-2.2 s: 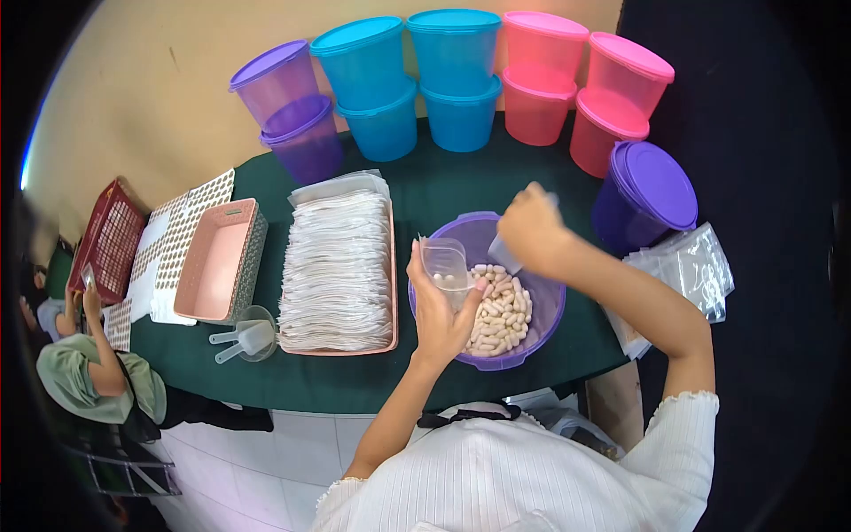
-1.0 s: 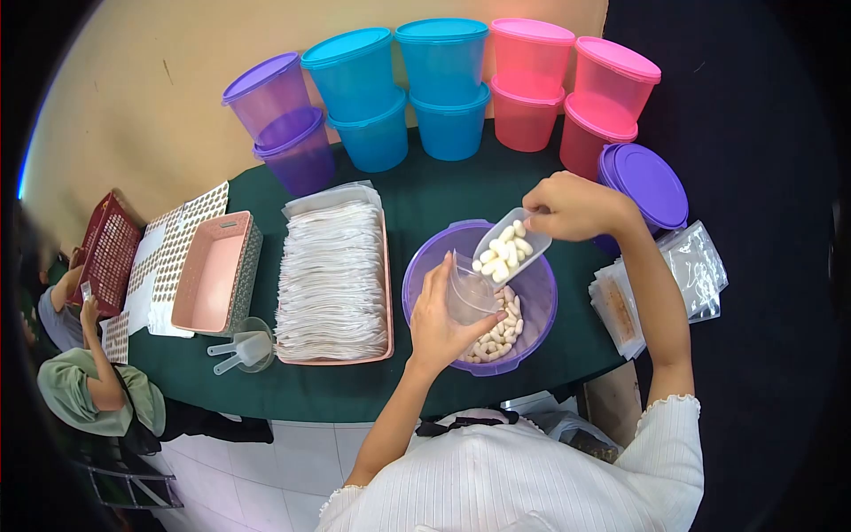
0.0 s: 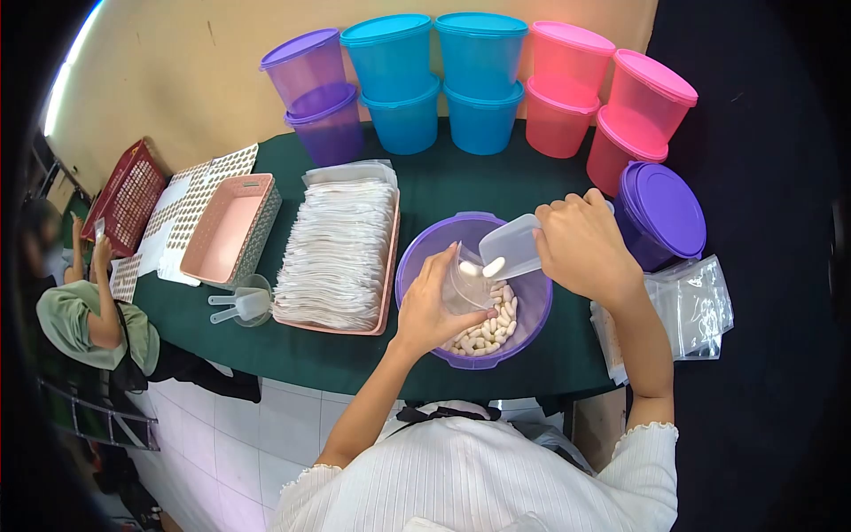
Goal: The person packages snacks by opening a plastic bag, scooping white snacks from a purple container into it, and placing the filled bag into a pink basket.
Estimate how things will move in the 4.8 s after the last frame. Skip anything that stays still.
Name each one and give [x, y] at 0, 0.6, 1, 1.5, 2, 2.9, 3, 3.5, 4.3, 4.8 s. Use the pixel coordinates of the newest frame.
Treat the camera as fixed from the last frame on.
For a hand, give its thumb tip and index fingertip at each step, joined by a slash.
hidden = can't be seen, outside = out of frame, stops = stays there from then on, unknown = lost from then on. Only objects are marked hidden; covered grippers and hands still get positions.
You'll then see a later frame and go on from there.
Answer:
translucent plastic scoop: [516, 245] [503, 240] [475, 285] stops
clear zip bag: [467, 283] [428, 282] [408, 354] [340, 398] [292, 456] [225, 424] [222, 412] [209, 363] [203, 348] [207, 354]
left hand: [491, 314]/[455, 244] [450, 298]/[412, 235] [316, 367]/[380, 298] [342, 457]/[318, 420] [275, 492]/[265, 480] [168, 428]/[167, 425] [164, 410]/[163, 408] [151, 347]/[157, 343] [155, 323]/[156, 320] [153, 334]/[156, 329]
right hand: [545, 235]/[554, 230] [534, 238]/[541, 231] [461, 402]/[445, 365] [338, 467]/[334, 415] [235, 480]/[227, 465] [167, 420]/[162, 417] [161, 406]/[156, 401] [155, 341]/[153, 337] [160, 322]/[159, 318] [157, 325]/[158, 322]

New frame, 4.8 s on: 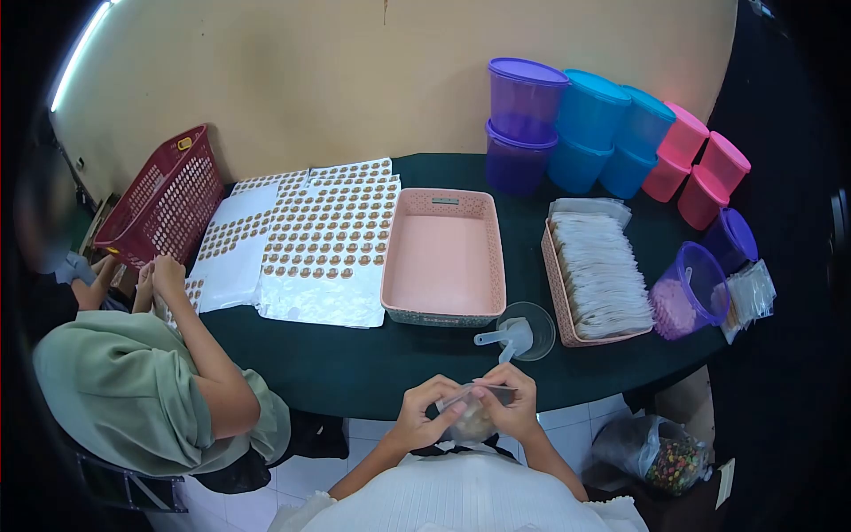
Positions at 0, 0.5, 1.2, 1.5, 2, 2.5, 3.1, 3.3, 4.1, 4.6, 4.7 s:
clear zip bag: [471, 412] [463, 401] [473, 415] [481, 412] [473, 327] [456, 260] stops
left hand: [462, 407]/[463, 398] [456, 384]/[460, 382] [480, 405]/[476, 397] [478, 405]/[477, 399] [413, 377]/[399, 349] [390, 370]/[389, 359] [411, 359]/[416, 358] [416, 351]/[420, 350] [572, 379]/[579, 366] [629, 336]/[637, 319] [631, 329]/[632, 322]
right hand: [474, 390]/[478, 384] [488, 385]/[478, 377] [495, 403]/[487, 394] [509, 398]/[506, 392] [546, 325]/[535, 314] [534, 328]/[532, 324] [533, 340]/[532, 339] [550, 338]/[550, 335] [647, 424]/[647, 421] [678, 428]/[678, 424] [684, 434]/[684, 430]

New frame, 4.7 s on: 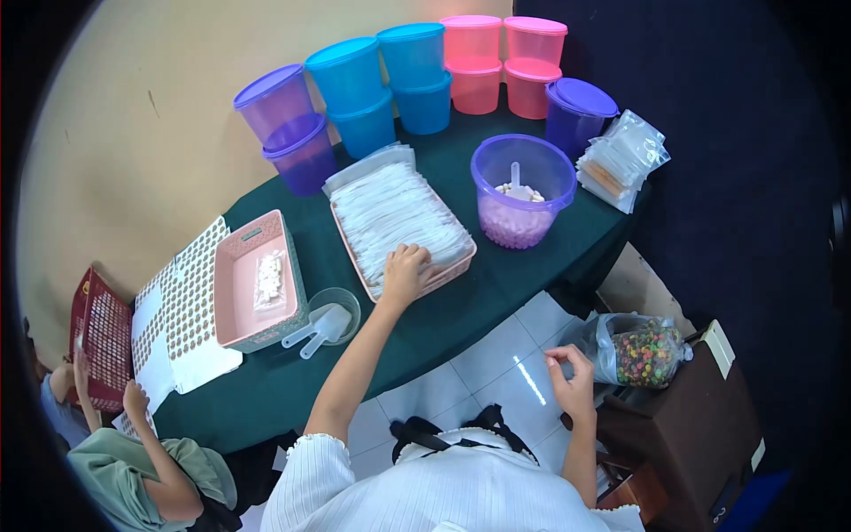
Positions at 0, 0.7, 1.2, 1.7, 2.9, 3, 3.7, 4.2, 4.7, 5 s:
clear zip bag: hidden [606, 360] [633, 259] [621, 204] [575, 154] [579, 155] [573, 172] [552, 185] [551, 211] [536, 222]
left hand: [431, 267]/[425, 260] [590, 342]/[592, 340] [609, 232]/[614, 202] [603, 246]/[604, 227] [554, 159]/[541, 140] [555, 161]/[546, 141] [537, 173]/[541, 190] [526, 182]/[504, 189] [581, 210]/[539, 169] [554, 231]/[512, 197]
right hand: [552, 360]/[549, 355] [623, 370]/[627, 355] [651, 291]/[653, 289] [597, 238]/[607, 237] [600, 174]/[580, 165] [601, 173]/[581, 165] [596, 172]/[576, 164] [574, 162]/[559, 158] [562, 184]/[542, 180] [508, 153]/[495, 151]

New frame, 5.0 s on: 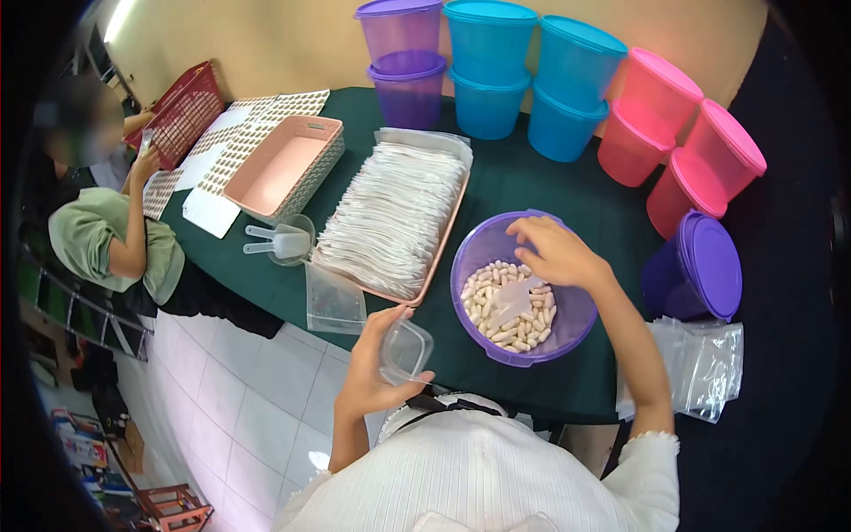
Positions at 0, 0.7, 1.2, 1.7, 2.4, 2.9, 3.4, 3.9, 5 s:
translucent plastic scoop: [513, 299] [512, 290] [512, 293] [511, 271] [507, 301] [515, 293] [507, 296] [529, 267] [500, 312]
clear zip bag: [406, 352] [350, 363] [313, 336] [375, 297] [461, 360] [454, 348] [469, 336] [453, 339] [448, 346]
clear zip bag: [335, 299] [335, 299] [325, 300] [388, 208] stops
left hand: [428, 377]/[406, 307] [383, 379]/[349, 334] [329, 324]/[307, 308] [395, 295]/[348, 250] [473, 407]/[474, 316] [476, 386]/[458, 305] [499, 364]/[475, 292] [486, 362]/[471, 303] [466, 349]/[458, 290]
right hand: [522, 250]/[517, 233] [533, 281]/[530, 276] [529, 281]/[526, 278] [533, 274]/[532, 257] [518, 297]/[498, 285] [526, 283]/[521, 283] [526, 264]/[540, 273] [551, 248]/[561, 253] [488, 293]/[498, 294]

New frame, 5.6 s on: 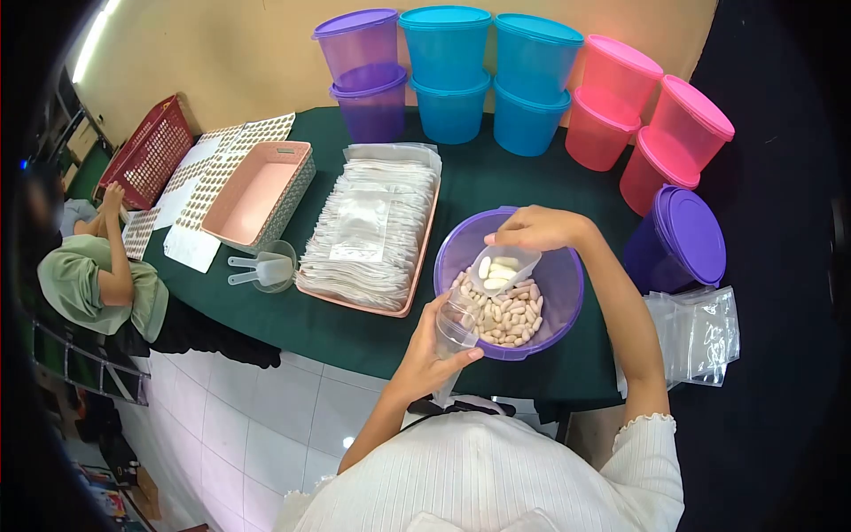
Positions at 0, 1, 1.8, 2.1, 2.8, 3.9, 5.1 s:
translucent plastic scoop: [503, 267] [505, 265] [506, 286] [500, 287] [508, 252] [516, 274] [517, 280]
clear zip bag: [453, 339] [460, 340] [460, 332] [470, 333] [469, 331] [476, 329] [454, 352]
left hand: [484, 354]/[447, 292] [486, 357]/[450, 297] [487, 354]/[450, 293] [496, 356]/[456, 295] [494, 355]/[456, 294] [498, 359]/[459, 297] [375, 389]/[434, 281]
right hand: [487, 243]/[499, 245] [494, 268]/[503, 265] [499, 266]/[513, 265] [492, 260]/[516, 258] [515, 233]/[524, 231] [542, 257]/[541, 249] [524, 392]/[507, 340]

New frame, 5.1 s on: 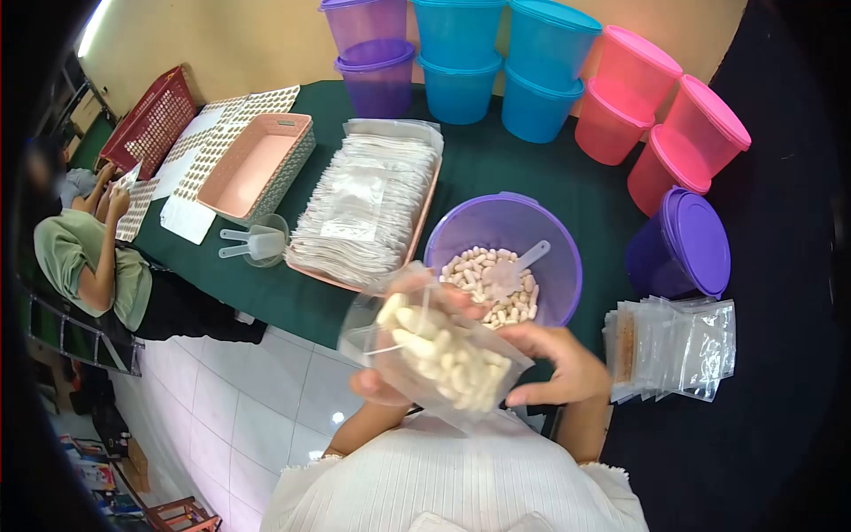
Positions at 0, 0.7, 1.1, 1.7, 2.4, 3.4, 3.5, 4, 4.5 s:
clear zip bag: [433, 348] [558, 351] [563, 351] [476, 345] [272, 443] [202, 359] [202, 339] [204, 288] [191, 266]
left hand: [346, 383]/[416, 271] [422, 336]/[432, 297] [472, 341]/[468, 319] [421, 362]/[420, 311] [228, 440]/[236, 429] [183, 346]/[183, 341] [183, 323]/[185, 319] [177, 267]/[188, 265] [173, 248]/[175, 245]
right hand: [507, 395]/[494, 338] [595, 383]/[594, 349] [603, 383]/[598, 347] [501, 409]/[515, 365] [252, 427]/[249, 419] [181, 347]/[178, 341] [182, 321]/[181, 317] [197, 260]/[199, 263] [186, 240]/[186, 237]

